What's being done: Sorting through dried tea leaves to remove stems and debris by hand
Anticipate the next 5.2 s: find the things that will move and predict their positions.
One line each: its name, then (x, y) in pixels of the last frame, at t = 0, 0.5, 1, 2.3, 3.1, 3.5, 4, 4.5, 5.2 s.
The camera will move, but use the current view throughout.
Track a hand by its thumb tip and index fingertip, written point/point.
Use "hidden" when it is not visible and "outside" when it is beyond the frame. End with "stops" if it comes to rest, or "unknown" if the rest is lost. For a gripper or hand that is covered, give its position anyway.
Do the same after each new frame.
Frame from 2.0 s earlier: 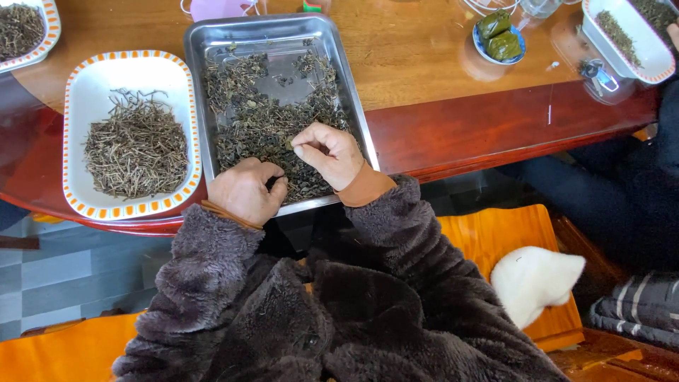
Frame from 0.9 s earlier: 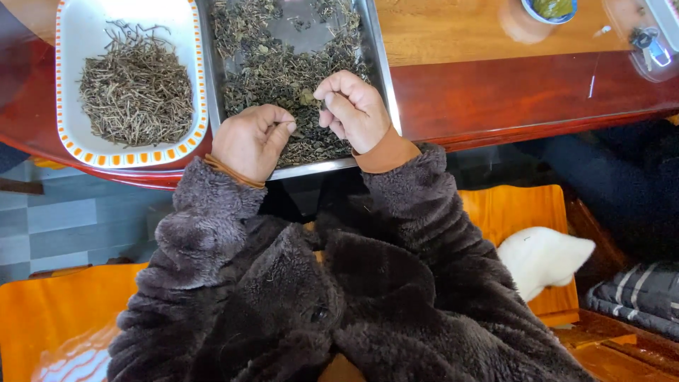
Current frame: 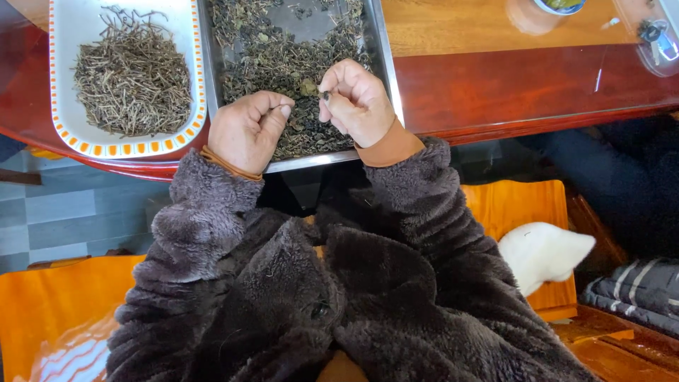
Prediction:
dark rolled tea leaf: (325, 95) (321, 98) (314, 113) (304, 119) hidden hidden hidden hidden hidden
left hand: (286, 106)/(291, 101) (304, 139)/(311, 126) (313, 134)/(307, 114) (304, 125)/(305, 117) (302, 137)/(303, 123) (302, 130)/(302, 122) (304, 130)/(300, 124) (303, 109)/(297, 110) (288, 91)/(290, 99)
right hand: (326, 96)/(323, 90) (329, 89)/(308, 88) (322, 104)/(306, 91) (309, 114)/(298, 100) (335, 86)/(320, 80) (332, 85)/(332, 77) (337, 90)/(330, 87) (330, 99)/(326, 93) (312, 110)/(308, 100)

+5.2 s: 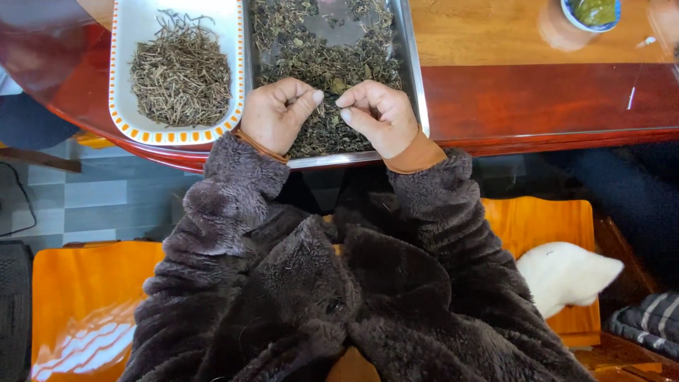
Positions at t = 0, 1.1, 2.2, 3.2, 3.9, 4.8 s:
left hand: (319, 92)/(320, 100) (316, 95)/(318, 93) (319, 123)/(319, 123) (319, 100)/(323, 104) (323, 96)/(327, 104) (323, 124)/(314, 120)
right hand: (341, 110)/(338, 101) (334, 102)/(336, 104) (342, 90)/(351, 101) (343, 93)/(342, 93) (341, 98)/(334, 86) (341, 101)/(338, 97)

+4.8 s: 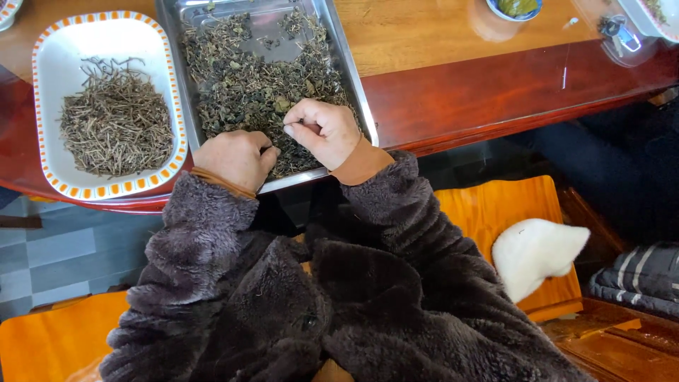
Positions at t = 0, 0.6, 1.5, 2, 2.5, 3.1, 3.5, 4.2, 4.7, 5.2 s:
left hand: (276, 149)/(268, 145) (272, 118)/(271, 120) (280, 129)/(282, 130) (267, 120)/(269, 123) (271, 113)/(272, 113) (276, 116)/(275, 118) (271, 118)/(272, 123) (266, 115)/(264, 118) (248, 100)/(265, 105) (244, 102)/(258, 97)
right hand: (288, 125)/(284, 122) (288, 125)/(284, 121) (284, 125)/(282, 124) (318, 103)/(320, 103) (272, 126)/(274, 122) (270, 129)/(275, 130) (276, 126)/(278, 129) (298, 102)/(301, 103) (275, 81)/(258, 77) (240, 151)/(231, 113)

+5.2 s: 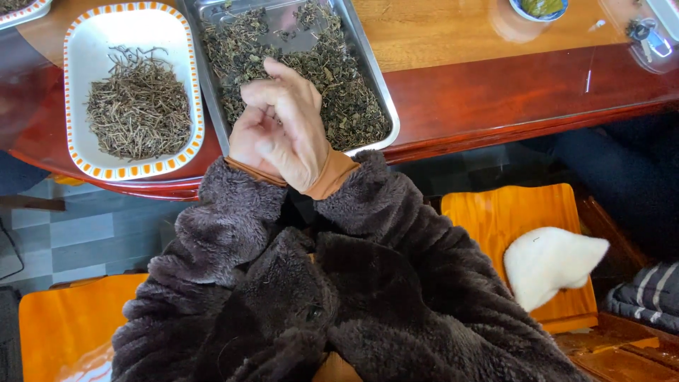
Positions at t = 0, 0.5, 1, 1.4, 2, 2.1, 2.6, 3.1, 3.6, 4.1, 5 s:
left hand: (260, 92)/(274, 87) (157, 77)/(172, 60) (171, 75)/(143, 41) (245, 84)/(238, 60) (273, 71)/(253, 48) (273, 64)/(261, 52) (246, 69)/(272, 68) (239, 80)/(262, 84) (252, 86)/(260, 78) (280, 107)/(277, 107) (267, 92)/(264, 88)
right hand: (253, 134)/(246, 98) (354, 71)/(346, 58) (356, 102)/(354, 83) (354, 107)/(353, 86) (289, 47)/(325, 80) (280, 40)/(319, 77) (296, 48)/(286, 97) (315, 104)/(312, 103) (299, 111)/(303, 114) (341, 81)/(338, 80) (297, 100)/(285, 94)

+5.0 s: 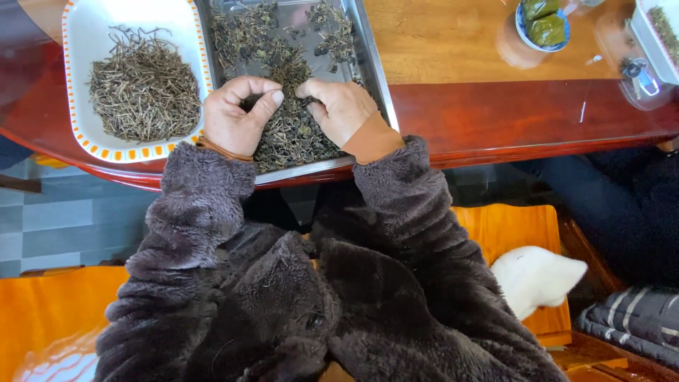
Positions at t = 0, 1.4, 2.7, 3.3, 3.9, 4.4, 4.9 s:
left hand: (283, 92)/(281, 88) (283, 94)/(277, 100) (254, 86)/(246, 92) (247, 82)/(251, 71) (244, 80)/(252, 70) (245, 90)/(251, 77) (244, 93)/(258, 82)
right hand: (312, 103)/(300, 96) (321, 91)/(318, 100) (296, 124)/(296, 127) (289, 116)/(295, 117) (289, 112)/(291, 109) (299, 112)/(302, 109) (303, 116)/(299, 108)

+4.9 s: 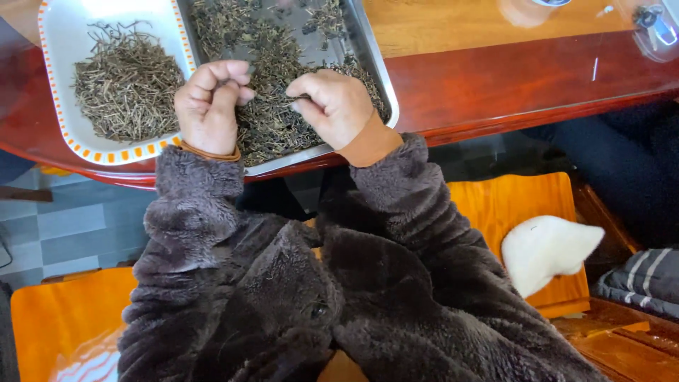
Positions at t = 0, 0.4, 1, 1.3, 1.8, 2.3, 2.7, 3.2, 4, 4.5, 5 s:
left hand: (231, 80)/(244, 66) (236, 81)/(245, 67) (253, 83)/(253, 77) (253, 82)/(253, 77) (252, 81)/(252, 78) (253, 82)/(247, 103) (249, 79)/(251, 77) (269, 89)/(254, 69) (227, 77)/(227, 73) (235, 114)/(230, 121) (242, 116)/(244, 107)
right hand: (295, 99)/(290, 91) (293, 94)/(291, 98) (321, 60)/(322, 81) (326, 67)/(315, 70) (304, 83)/(302, 88) (312, 70)/(305, 93) (314, 69)/(321, 88) (320, 72)/(319, 84) (319, 82)/(311, 81) stops

